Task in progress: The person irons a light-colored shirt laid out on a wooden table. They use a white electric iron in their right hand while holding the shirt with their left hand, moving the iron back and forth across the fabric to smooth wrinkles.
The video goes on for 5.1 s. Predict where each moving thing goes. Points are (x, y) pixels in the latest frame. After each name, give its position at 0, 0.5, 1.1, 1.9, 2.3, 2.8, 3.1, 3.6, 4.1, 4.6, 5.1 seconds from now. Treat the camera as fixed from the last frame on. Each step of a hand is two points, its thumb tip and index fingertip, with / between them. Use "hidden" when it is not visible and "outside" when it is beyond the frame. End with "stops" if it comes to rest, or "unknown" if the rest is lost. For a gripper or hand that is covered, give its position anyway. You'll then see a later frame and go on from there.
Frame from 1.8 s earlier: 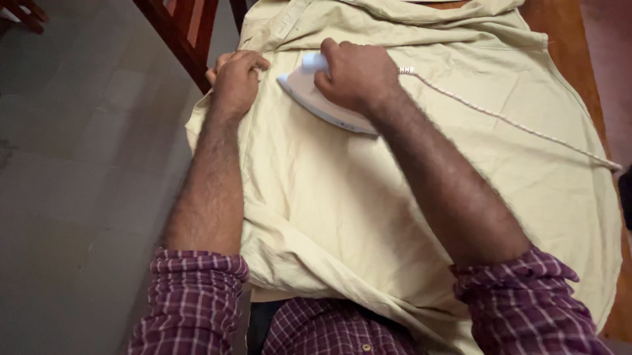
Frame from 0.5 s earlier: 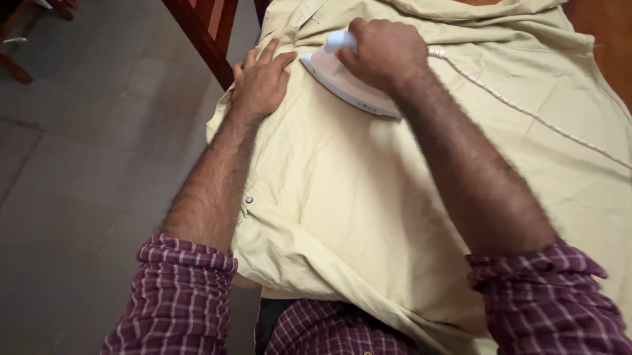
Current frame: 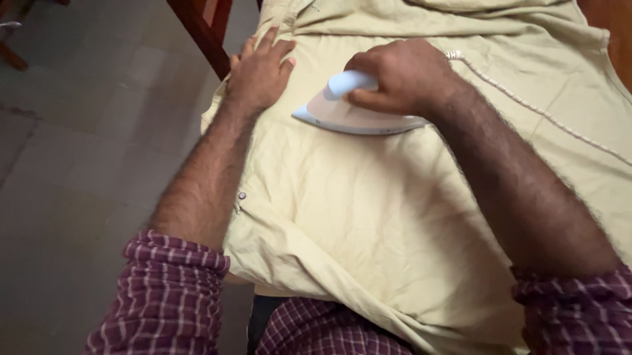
white and blue electric iron: (363, 105) (408, 178) (498, 231) (593, 270) (615, 279) outside outside (486, 160) (401, 166) (489, 120) (570, 100)
pale yellow shirt: (405, 158) (409, 169) (419, 178) (428, 189) (424, 191) (422, 193) (419, 194) (413, 195) (417, 188) (417, 177) (417, 177)
left hand: (293, 62)/(291, 42) (294, 62)/(294, 42) (295, 58)/(295, 42) (294, 59)/(290, 52) (293, 62)/(291, 53) (291, 65)/(291, 54) (292, 67)/(291, 54) (292, 54)/(290, 48) (299, 66)/(290, 52) (310, 68)/(291, 50) (312, 70)/(292, 49)
right hand: (354, 96)/(352, 74) (402, 153)/(412, 154) (513, 223)/(509, 215) (613, 269)/(609, 255) outside outside outside (492, 144)/(503, 107) (397, 154)/(411, 121) (492, 95)/(521, 80) (581, 66)/(622, 58)

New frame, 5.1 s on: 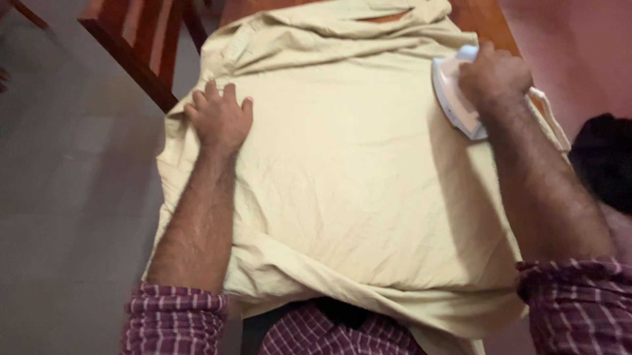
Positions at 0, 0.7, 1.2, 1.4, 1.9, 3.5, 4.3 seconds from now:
white and blue electric iron: (464, 93) (484, 87) (319, 98) (300, 104) (346, 82) (472, 72) (383, 79)
left hand: (249, 102)/(228, 86) (257, 103)/(240, 80) (255, 98)/(231, 67) (253, 93)/(230, 67) (258, 89)/(235, 73) (264, 105)/(247, 85) (269, 108)/(246, 85)
right hand: (463, 65)/(489, 55) (479, 58)/(506, 49) (309, 79)/(316, 57) (281, 91)/(292, 71) (335, 58)/(350, 45) (463, 55)/(481, 50) (376, 59)/(387, 43)

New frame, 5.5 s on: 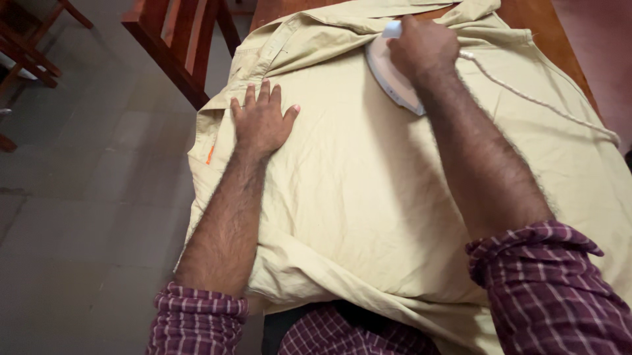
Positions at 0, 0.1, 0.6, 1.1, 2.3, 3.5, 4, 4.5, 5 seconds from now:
white and blue electric iron: (398, 69) (408, 70) (451, 67) (509, 69) (347, 107) (533, 80) (551, 83) (467, 93) (376, 151)
right hand: (388, 42)/(409, 32) (400, 42)/(422, 32) (447, 38)/(471, 26) (511, 39)/(541, 32) (337, 86)/(349, 69) (533, 53)/(564, 47) (550, 55)/(575, 42) (469, 69)/(481, 49) (374, 135)/(358, 103)

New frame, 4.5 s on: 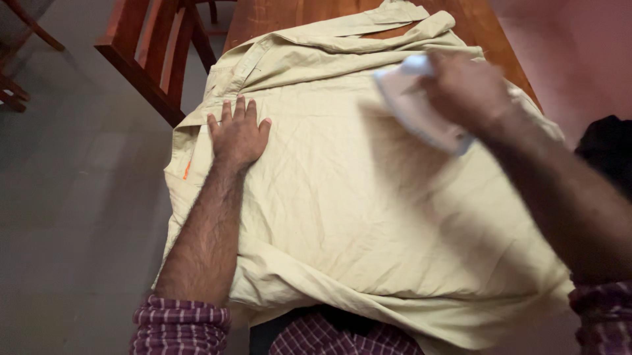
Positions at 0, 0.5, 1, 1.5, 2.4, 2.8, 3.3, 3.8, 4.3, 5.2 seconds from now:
white and blue electric iron: (425, 104) (346, 158) (432, 138) (488, 124) (486, 128) (432, 139) (386, 170) (449, 140) (503, 134) (384, 169)
right hand: (425, 82)/(434, 64) (342, 143)/(327, 114) (431, 116)/(429, 93) (489, 98)/(496, 79) (484, 108)/(489, 80) (436, 123)/(427, 91) (388, 157)/(371, 125) (452, 121)/(448, 94) (509, 108)/(516, 84) (396, 151)/(370, 123)

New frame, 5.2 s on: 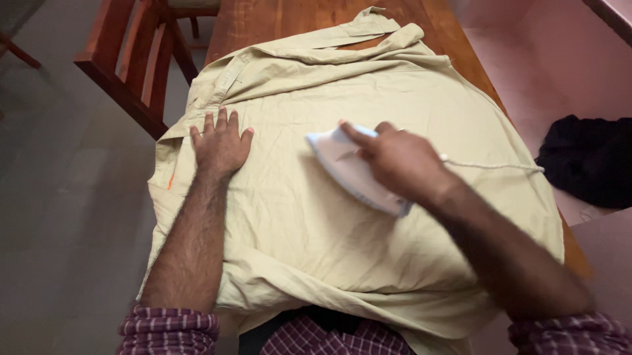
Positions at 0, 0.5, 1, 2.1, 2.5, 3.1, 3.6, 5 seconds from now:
white and blue electric iron: (357, 170) (384, 160) (467, 125) (452, 125) (339, 207) (407, 186) (493, 167) (520, 159)
left hand: (249, 131)/(231, 111) (250, 129)/(232, 111) (252, 130)/(229, 112) (255, 129)/(232, 111) (254, 129)/(232, 110) (253, 130)/(232, 112) (269, 131)/(261, 110) (449, 136)/(440, 106)
right hand: (368, 152)/(342, 126) (393, 140)/(370, 118) (473, 104)/(464, 83) (458, 102)/(445, 79) (356, 201)/(321, 179) (420, 169)/(400, 149) (499, 145)/(490, 123) (534, 148)/(528, 116)

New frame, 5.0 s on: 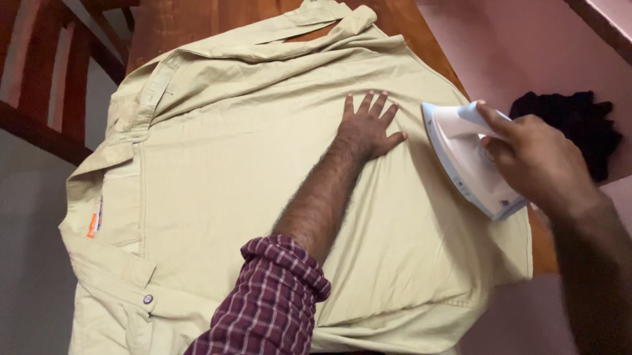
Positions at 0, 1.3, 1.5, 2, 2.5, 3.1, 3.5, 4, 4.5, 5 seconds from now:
white and blue electric iron: (476, 158) (403, 203) (402, 204) (408, 205) (412, 205) (444, 172) (470, 150) (311, 152) (220, 210) (320, 134)
pale yellow shirt: (306, 187) (299, 188) (292, 187) (296, 187) (313, 190) (309, 200) (313, 192) (306, 195) (310, 197) (312, 198)
left hand: (405, 135)/(394, 103) (286, 98)/(255, 76) (280, 88)/(252, 68) (260, 82)/(238, 70) (250, 91)/(227, 75) (211, 159)/(178, 137) (197, 157)/(162, 138) (127, 132)/(128, 128) (110, 130)/(127, 130) (169, 141)/(157, 135)
right hand: (488, 146)/(480, 113) (412, 192)/(391, 158) (412, 194)/(388, 162) (417, 191)/(393, 164) (420, 189)/(397, 160) (448, 150)/(438, 123) (480, 132)/(472, 95) (326, 141)/(303, 104) (224, 189)/(196, 168) (329, 118)/(311, 90)

